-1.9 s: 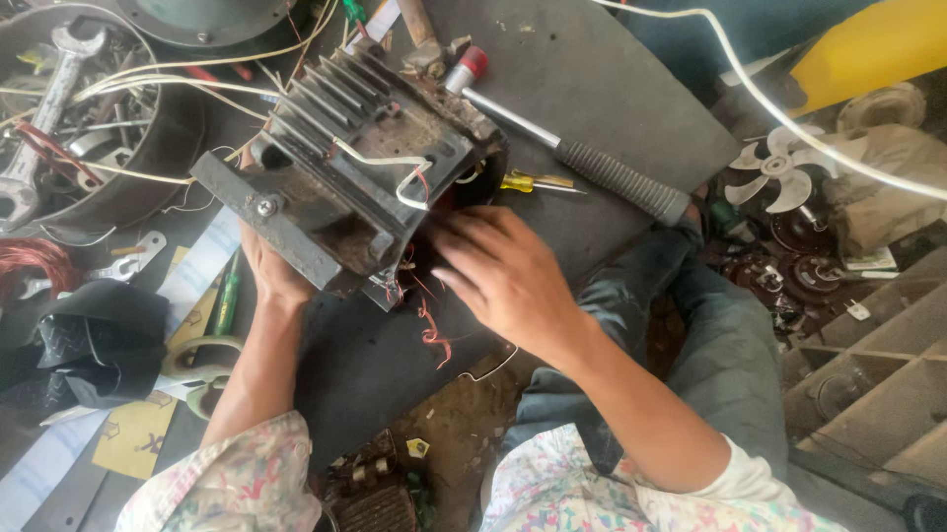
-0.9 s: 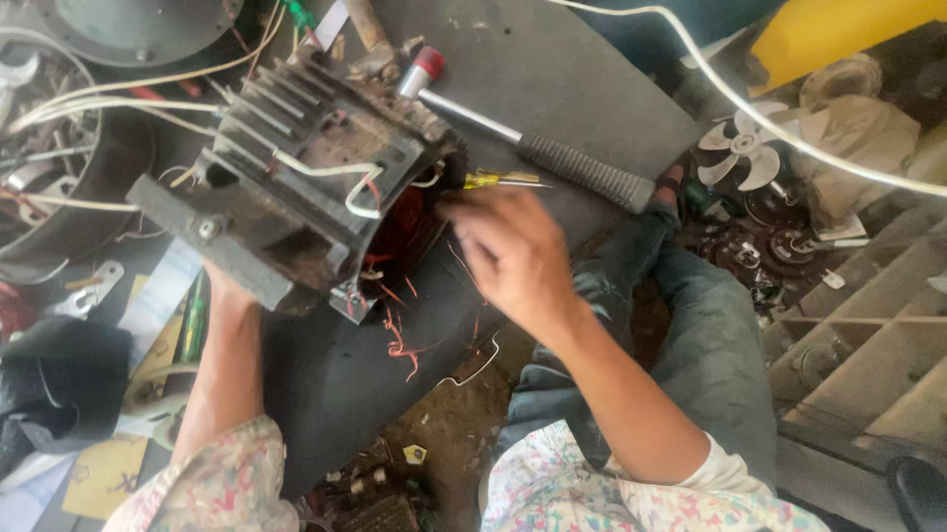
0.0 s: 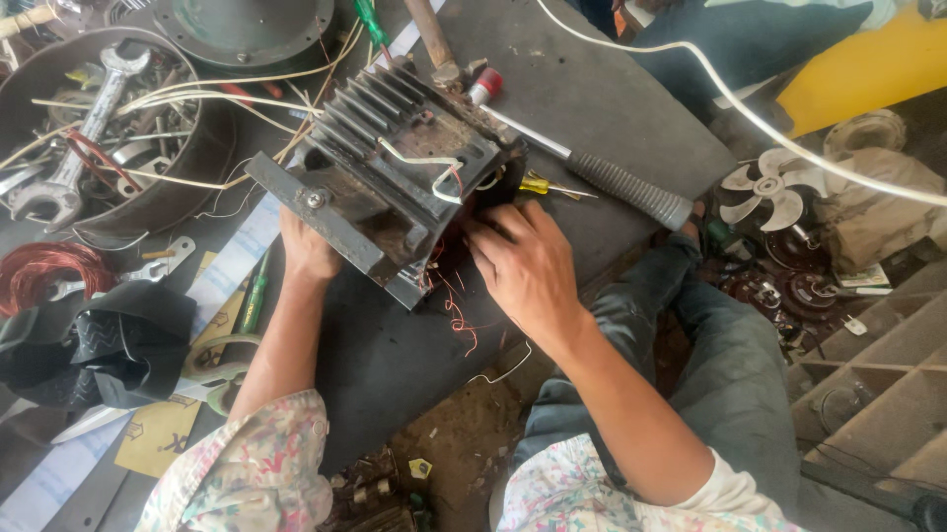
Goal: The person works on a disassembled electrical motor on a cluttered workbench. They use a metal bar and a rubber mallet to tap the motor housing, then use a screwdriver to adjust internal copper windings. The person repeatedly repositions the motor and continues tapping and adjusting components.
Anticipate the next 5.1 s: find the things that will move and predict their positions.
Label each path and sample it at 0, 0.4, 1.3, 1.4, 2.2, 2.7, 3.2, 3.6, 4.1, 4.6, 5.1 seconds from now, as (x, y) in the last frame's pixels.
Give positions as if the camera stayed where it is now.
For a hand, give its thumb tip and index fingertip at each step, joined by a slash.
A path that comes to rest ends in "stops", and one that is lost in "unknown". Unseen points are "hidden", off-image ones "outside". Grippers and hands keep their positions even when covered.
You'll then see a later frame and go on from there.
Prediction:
black finned electric motor housing: (392, 174) (387, 185) (318, 246) stops
flat metal bar: (92, 499) (92, 499) (92, 499) (92, 499) (92, 499) (92, 499) (92, 499) (92, 499) (128, 482) (135, 516) outside
black elastic strap bundle: (104, 347) (104, 347) (104, 347) (104, 347) (104, 347) (90, 362) (99, 374) stops
green-handled scissors: (207, 377) (207, 377) (207, 377) (207, 377) (207, 377) (207, 377) (207, 377) (207, 377) (207, 377) (166, 375) (158, 479)
left hand: (342, 206)/(338, 194) (337, 207)/(323, 179) (279, 211)/(247, 156) (275, 209)/(254, 156) (268, 195)/(224, 136) (103, 409)/outside (137, 513)/(49, 480) (156, 519)/(71, 451) (121, 518)/(91, 464) outside outside
right hand: (473, 241)/(465, 221) (465, 271)/(459, 243) (488, 305)/(469, 287) (493, 314)/(474, 296) (610, 352)/(609, 328) (660, 319)/(659, 299) (656, 324)/(652, 309) (659, 338)/(655, 321) (651, 337)/(647, 320) (604, 332)/(597, 316) (469, 493)/(440, 449)

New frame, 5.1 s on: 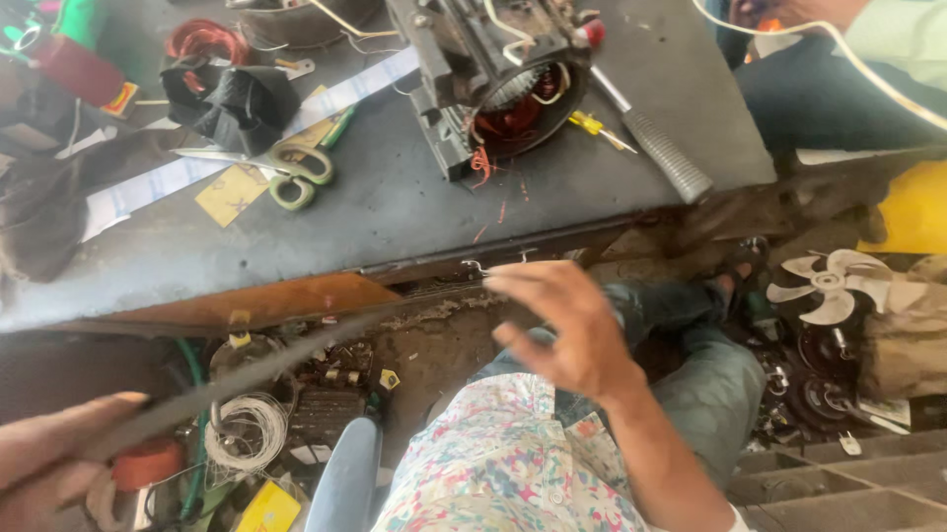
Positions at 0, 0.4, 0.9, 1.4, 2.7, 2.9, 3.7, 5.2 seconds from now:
black finned electric motor housing: (491, 71) (491, 71) (505, 72) (497, 70) (521, 98) stops
flat metal bar: (229, 384) (487, 306) (617, 297) (592, 296) (496, 318) (490, 298) (514, 221) (533, 220)
red-tipped mallet with gray grip: (629, 114) (629, 114) (629, 114) (629, 114) (629, 114) (629, 114) (703, 112) (664, 252)
left hand: (173, 422)/(186, 377) (317, 207)/(310, 99) (425, 81)/outside (417, 25)/outside (486, 399)/(478, 371) (489, 375)/(484, 357) (539, 264)/(531, 237) (547, 226)/(561, 209)
right hand: (494, 329)/(492, 281) (541, 389)/(529, 374) (627, 390)/(601, 379) (625, 390)/(590, 384) (677, 272)/(693, 235) (669, 231)/(678, 196) (713, 155)/(720, 115) (698, 334)/(707, 261)

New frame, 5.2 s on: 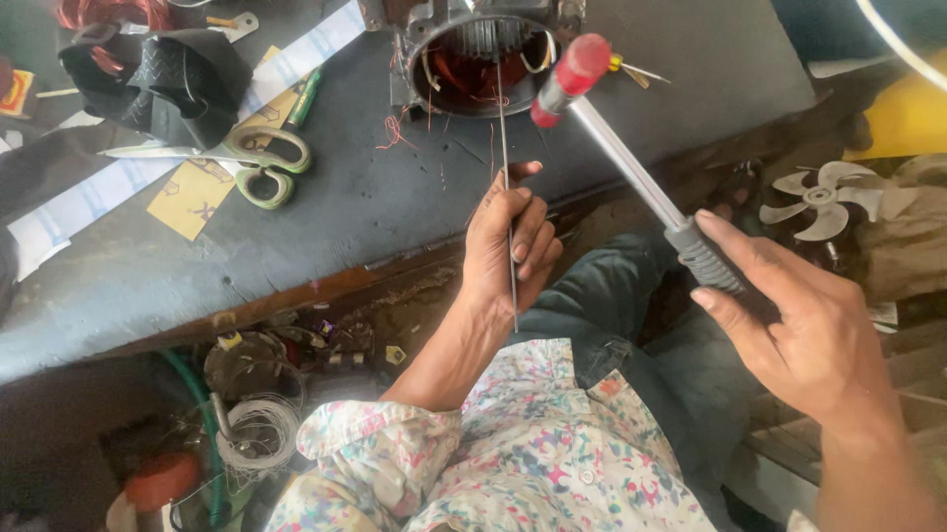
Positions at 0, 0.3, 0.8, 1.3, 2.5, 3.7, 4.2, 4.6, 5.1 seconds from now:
flat metal bar: (506, 185) (505, 193) (531, 172) (538, 159) (544, 165) (540, 185) (538, 179) (543, 194) (545, 179)
red-tipped mallet with gray grip: (673, 225) (655, 246) (741, 205) (745, 203) (702, 172) (624, 264) (653, 223) (658, 238) (794, 226)
left hand: (522, 188)/(536, 167) (521, 192)/(533, 166) (562, 169)/(566, 134) (576, 158)/(581, 118) (576, 177)/(586, 152) (564, 205)/(580, 183) (564, 206)/(570, 200) (568, 206)/(570, 193) (571, 186)/(584, 165)
right hand: (699, 295)/(709, 215) (690, 321)/(690, 238) (755, 278)/(772, 200) (759, 273)/(777, 198) (702, 245)/(715, 165) (689, 332)/(641, 267) (695, 277)/(661, 222) (698, 298)/(687, 234) (785, 288)/(826, 241)

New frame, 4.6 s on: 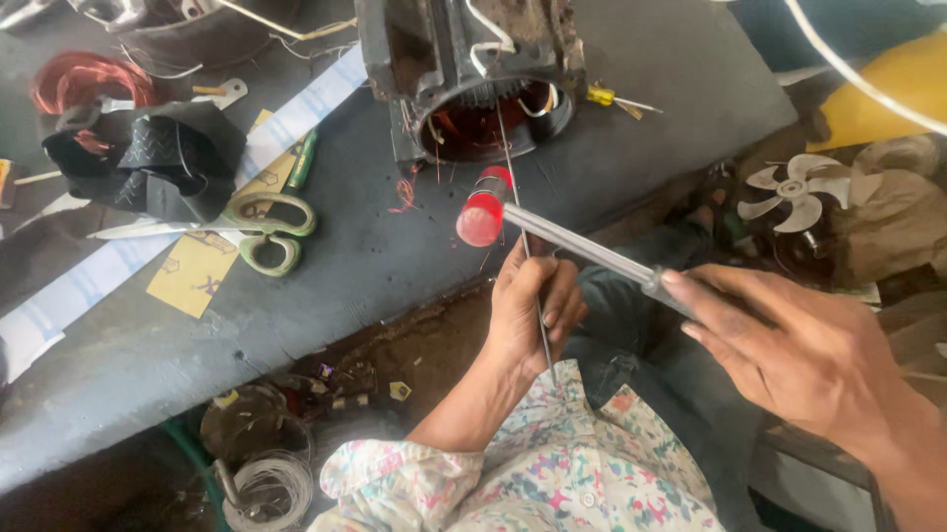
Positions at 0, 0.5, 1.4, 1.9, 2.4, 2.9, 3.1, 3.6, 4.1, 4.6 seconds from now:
flat metal bar: (527, 244) (526, 227) (500, 228) (526, 229) (534, 253) (535, 245) (532, 243) (531, 244) (539, 251) (542, 250)
red-tipped mallet with gray grip: (647, 278) (778, 246) (752, 257) (711, 269) (686, 273) (658, 230) (655, 238) (696, 318) (691, 271) (650, 239)
left hand: (553, 252)/(553, 240) (553, 233)/(563, 210) (513, 234)/(550, 229) (555, 226)/(559, 218) (560, 235)/(567, 224) (556, 241)/(567, 230) (553, 243)/(563, 231) (538, 253)/(565, 238) (566, 249)/(564, 254) (563, 257)/(571, 248)
right hand: (695, 334)/(674, 276) (779, 308)/(812, 258) (757, 319)/(796, 265) (733, 322)/(752, 265) (731, 322)/(716, 270) (747, 284)/(675, 233) (761, 305)/(686, 253) (779, 374)/(717, 325) (749, 296)/(708, 249) (737, 286)/(676, 226)

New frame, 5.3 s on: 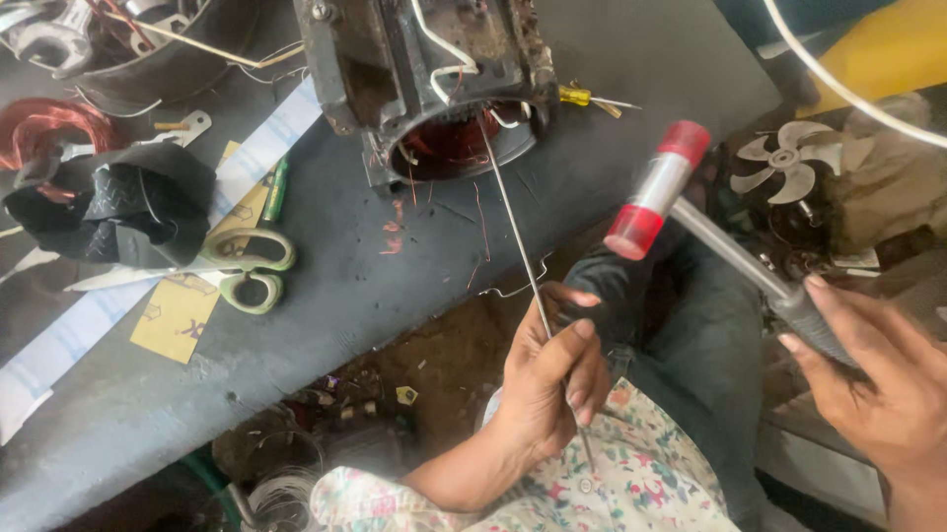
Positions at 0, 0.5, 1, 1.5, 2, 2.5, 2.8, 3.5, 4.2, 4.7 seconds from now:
flat metal bar: (534, 293) (506, 269) (520, 267) (521, 271) (511, 280) (513, 262) (521, 269) (523, 272) (511, 273) (496, 249)
red-tipped mallet with gray grip: (781, 293) (792, 286) (768, 281) (630, 232) (639, 317) (650, 303) (637, 301) (639, 232) (623, 274) (622, 265)
left hand: (587, 320)/(589, 299) (543, 290)/(549, 278) (558, 283)/(568, 274) (556, 285)/(561, 274) (561, 322)/(561, 316) (554, 281)/(562, 271) (558, 282)/(569, 276) (562, 294)/(570, 285) (549, 292)/(561, 283) (523, 249)/(536, 248)
right hand: (791, 332)/(815, 280) (799, 328)/(827, 284) (778, 315)/(796, 267) (729, 289)/(656, 229) (728, 358)/(670, 305) (733, 347)/(675, 293) (734, 336)/(667, 289) (741, 283)/(668, 222) (737, 307)/(656, 261) (731, 299)/(652, 251)

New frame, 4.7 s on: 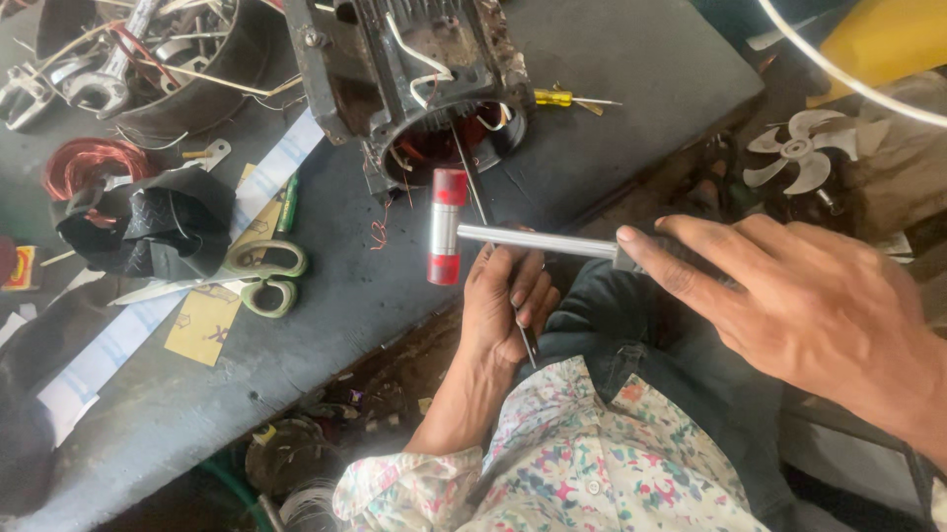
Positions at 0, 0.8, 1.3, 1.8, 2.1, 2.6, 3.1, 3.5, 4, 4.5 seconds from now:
black finned electric motor housing: (414, 84) (414, 84) (414, 84) (414, 84) (414, 84) (438, 53) (443, 46) (446, 42) (451, 35) (442, 34)
flat metal bar: (493, 241) (531, 296) (378, 351) (284, 238) (283, 242) (219, 304) stops
red-tipped mallet with gray grip: (614, 251) (651, 288) (743, 157) (643, 59) (671, 66) stops
small yellow screwdriver: (573, 99) (573, 99) (573, 99) (573, 99) (555, 110) (673, 105) (547, 106) (533, 84) (535, 94) (537, 103)
black elastic strap bundle: (148, 225) (148, 225) (148, 225) (148, 225) (131, 187) (178, 173) stops
left hand: (517, 239)/(530, 238) (577, 343)/(574, 324) (393, 439)/(392, 398) (254, 314)/(209, 261) (289, 223)/(197, 129) (371, 161)/outside (422, 170)/(290, 17) (425, 178)/(291, 22) (427, 176)/(292, 19) (417, 170)/(281, 16)
right hand: (721, 280)/(637, 234) (747, 328)/(689, 280) (755, 214)/(775, 154) (628, 111)/(637, 64) (565, 123)/(555, 88) (660, 140)/(689, 112) (562, 169)/(563, 143) (540, 155)/(530, 131) (524, 167)/(507, 131) (515, 153)/(501, 126)

